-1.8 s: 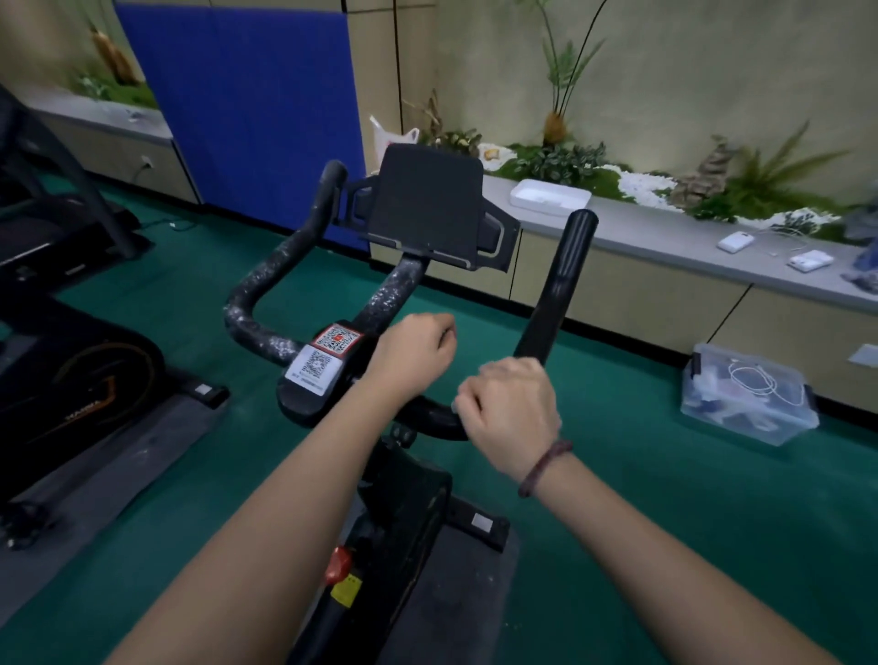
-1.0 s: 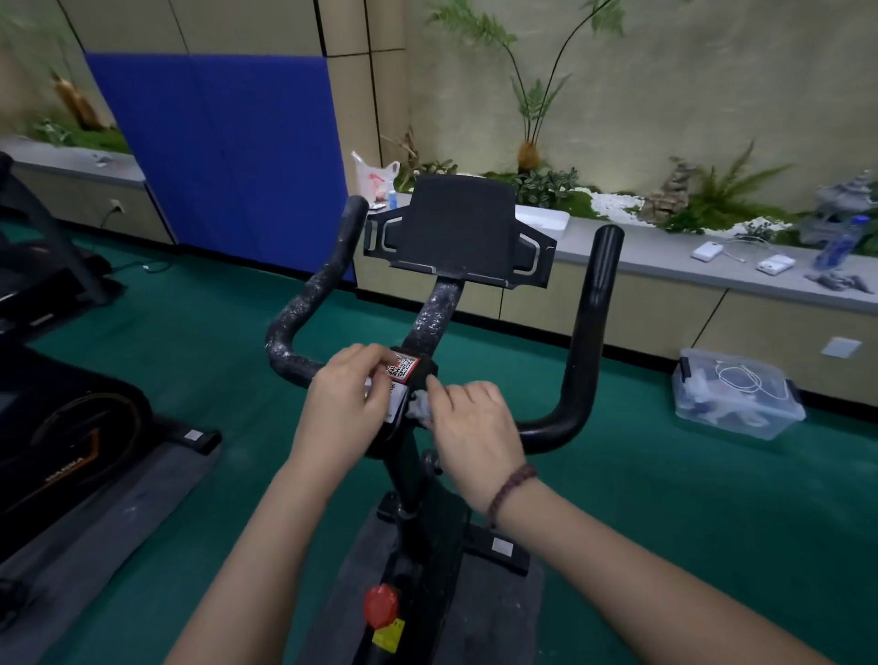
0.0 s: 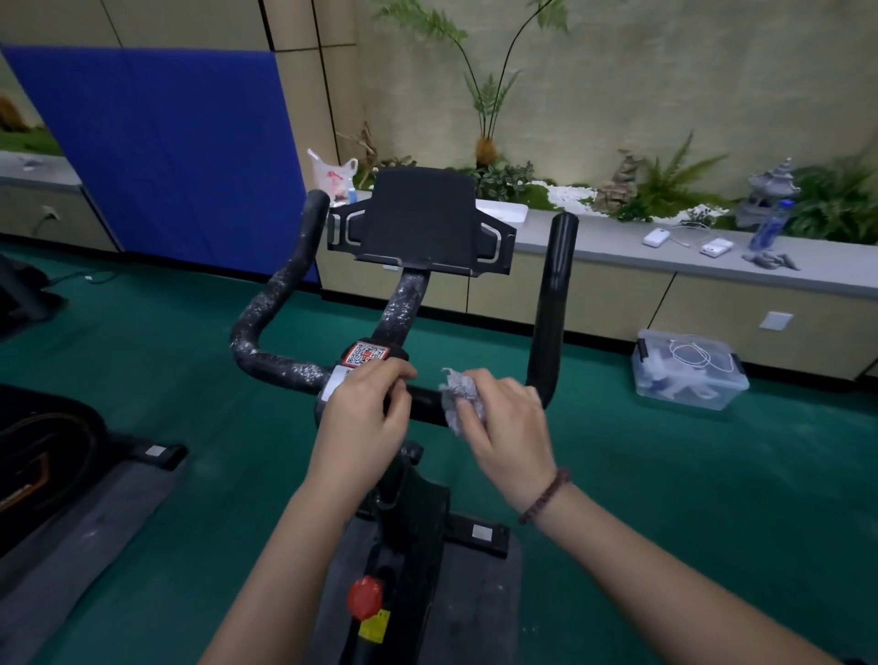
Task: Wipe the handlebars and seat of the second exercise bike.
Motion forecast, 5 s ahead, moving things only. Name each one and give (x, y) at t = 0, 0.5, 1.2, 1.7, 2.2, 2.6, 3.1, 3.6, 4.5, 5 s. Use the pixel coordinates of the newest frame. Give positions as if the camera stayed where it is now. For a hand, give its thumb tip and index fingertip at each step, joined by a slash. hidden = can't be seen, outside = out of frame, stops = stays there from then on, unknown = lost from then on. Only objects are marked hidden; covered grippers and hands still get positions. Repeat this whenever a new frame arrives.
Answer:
small grey wiping cloth: (461, 398) (346, 352) (340, 358) (375, 546) (374, 330) (379, 297) (385, 295) (448, 334) (404, 233) (380, 311)
left hand: (398, 381)/(412, 376) (258, 407)/(281, 398) (242, 405)/(266, 393) (281, 388)/(300, 379) (341, 333)/(340, 320) (355, 339)/(355, 327) (354, 328)/(353, 317) (353, 328)/(353, 317) (358, 332)/(359, 322) (362, 334)/(362, 325)
right hand: (462, 393)/(463, 400) (333, 339)/(338, 325) (326, 362)/(322, 341) (385, 531)/(366, 521) (375, 335)/(363, 344) (386, 293)/(387, 292) (403, 299)/(392, 304) (467, 325)/(453, 328) (422, 240)/(409, 215) (399, 310)/(389, 298)

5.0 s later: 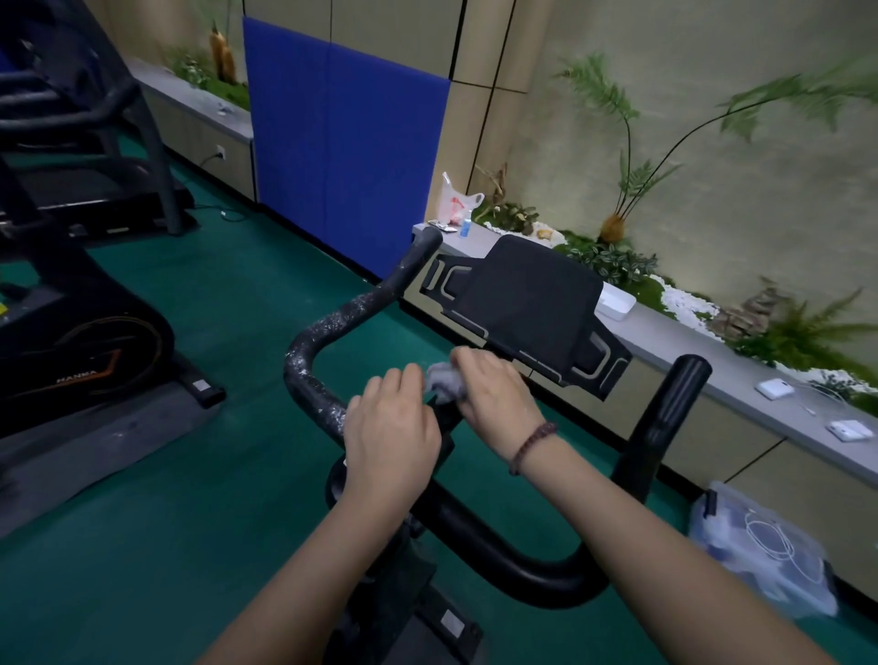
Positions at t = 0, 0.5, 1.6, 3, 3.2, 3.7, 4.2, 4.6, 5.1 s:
small grey wiping cloth: (443, 383) (454, 378) (518, 367) (392, 448) (441, 459) (402, 501) (341, 425) (355, 407) (352, 409)
left hand: (413, 407)/(418, 398) (412, 413)/(417, 401) (416, 405)/(421, 393) (393, 444)/(389, 399) (454, 461)/(417, 412) (400, 503)/(389, 469) (335, 424)/(333, 391) (377, 401)/(361, 391) (372, 420)/(378, 408)
right hand: (464, 391)/(459, 374) (467, 385)/(468, 371) (552, 377)/(535, 345) (382, 453)/(354, 388) (438, 340)/(433, 326) (430, 342)/(422, 341) (438, 340)/(427, 338) (412, 317)/(401, 315) (434, 317)/(423, 314)

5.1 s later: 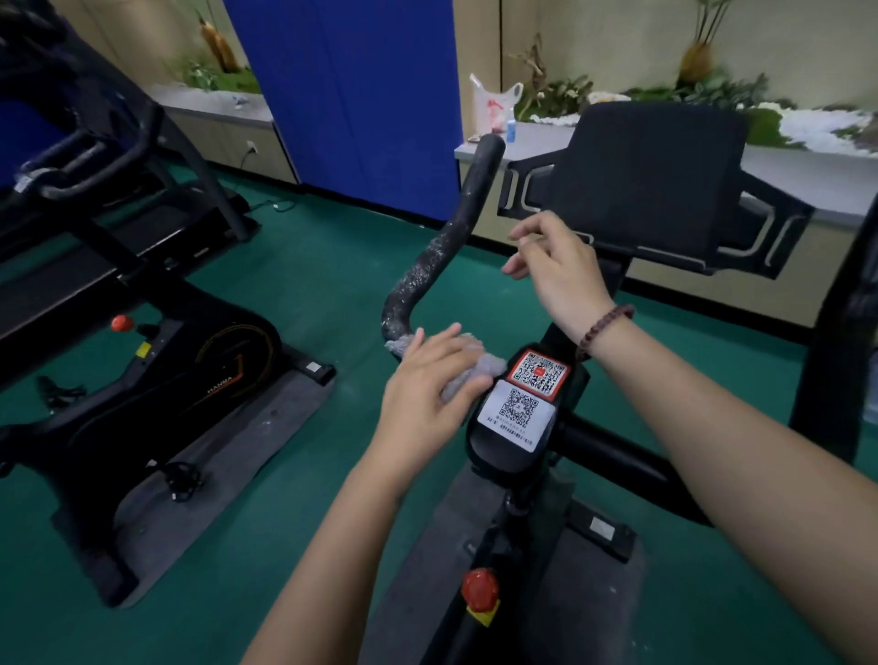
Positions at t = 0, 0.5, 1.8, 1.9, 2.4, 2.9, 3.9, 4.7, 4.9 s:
small grey wiping cloth: (464, 362) (429, 340) (439, 337) (440, 338) (431, 323) (439, 341) (412, 324) (421, 279) (418, 277)
left hand: (490, 369)/(489, 354) (444, 364)/(460, 328) (440, 327)/(438, 317) (438, 327)/(436, 317) (429, 320)/(436, 316) (441, 339)/(455, 336) (408, 330)/(423, 320) (395, 291)/(433, 285) (418, 288)/(428, 284)
right hand: (523, 238)/(510, 238) (534, 241)/(518, 239) (537, 238)/(522, 239) (539, 237)/(524, 238) (534, 238)/(517, 237) (540, 232)/(520, 235) stops

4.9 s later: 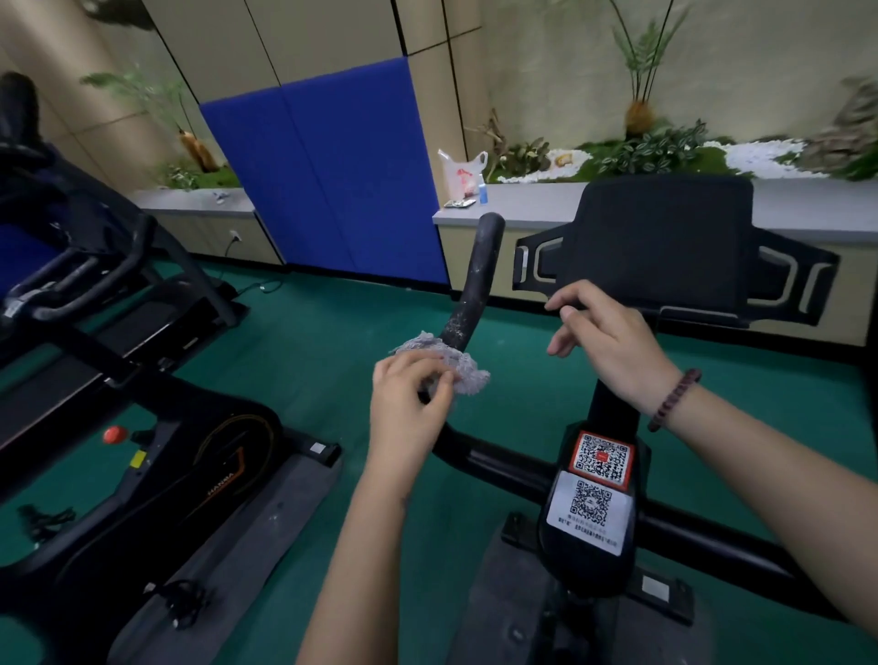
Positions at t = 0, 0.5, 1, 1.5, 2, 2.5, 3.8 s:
small grey wiping cloth: (446, 365) (470, 325) (459, 346) (477, 296) (500, 212) (491, 236) (485, 287)
left hand: (448, 376)/(457, 370) (471, 322)/(448, 298) (455, 359)/(436, 318) (480, 307)/(451, 280) (506, 222)/(479, 178) (489, 262)/(507, 236) (491, 300)/(492, 291)

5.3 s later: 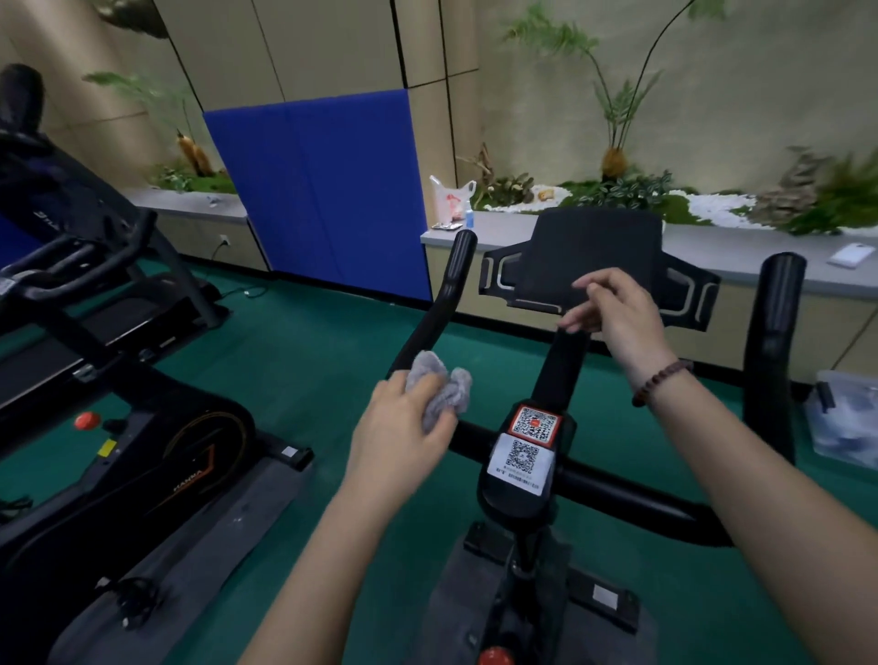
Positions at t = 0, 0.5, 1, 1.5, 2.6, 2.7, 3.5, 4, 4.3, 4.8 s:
small grey wiping cloth: (439, 387) (460, 488) (510, 575) outside outside outside outside outside outside outside
left hand: (447, 408)/(445, 380) (475, 497)/(454, 501) (545, 600)/(513, 566) outside unknown
right hand: (589, 283)/(571, 289) (673, 348)/(650, 353) (559, 599)/(546, 569) outside outside outside outside outside outside outside

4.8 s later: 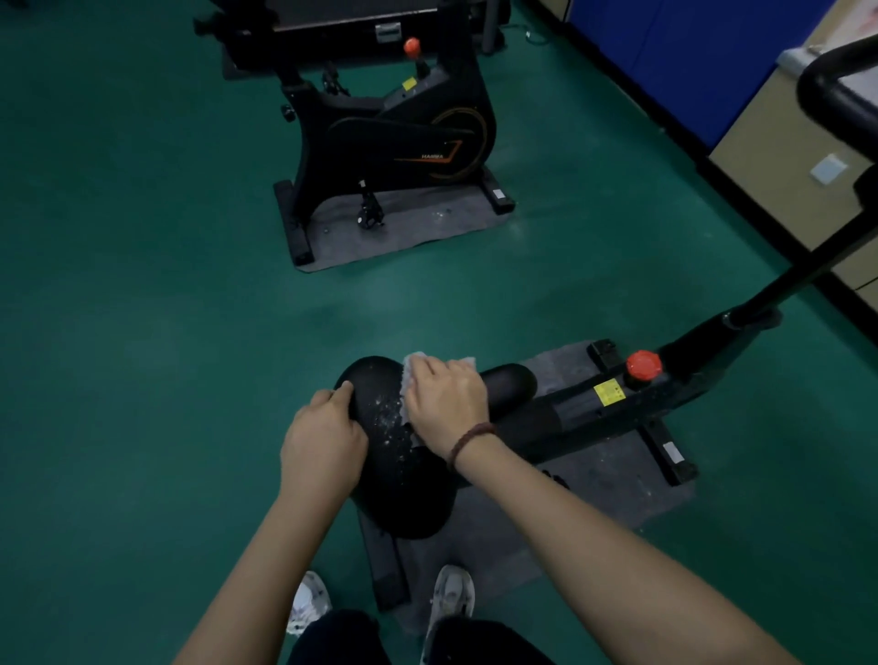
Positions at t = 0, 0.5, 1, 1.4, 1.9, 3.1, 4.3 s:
small grey wiping cloth: (420, 377) (466, 384) (336, 359) (332, 377) (461, 373) (459, 365) (465, 441)
left hand: (337, 417)/(341, 376) (322, 427)/(338, 374) (312, 441)/(314, 375) (301, 445)/(301, 402) (334, 422)/(350, 373) (316, 415)/(366, 368) (308, 415)/(363, 371)
right hand: (411, 374)/(419, 374) (472, 365)/(470, 370) (328, 369)/(322, 347) (334, 403)/(315, 380) (472, 372)/(467, 367) (459, 383)/(479, 350) (448, 449)/(476, 439)

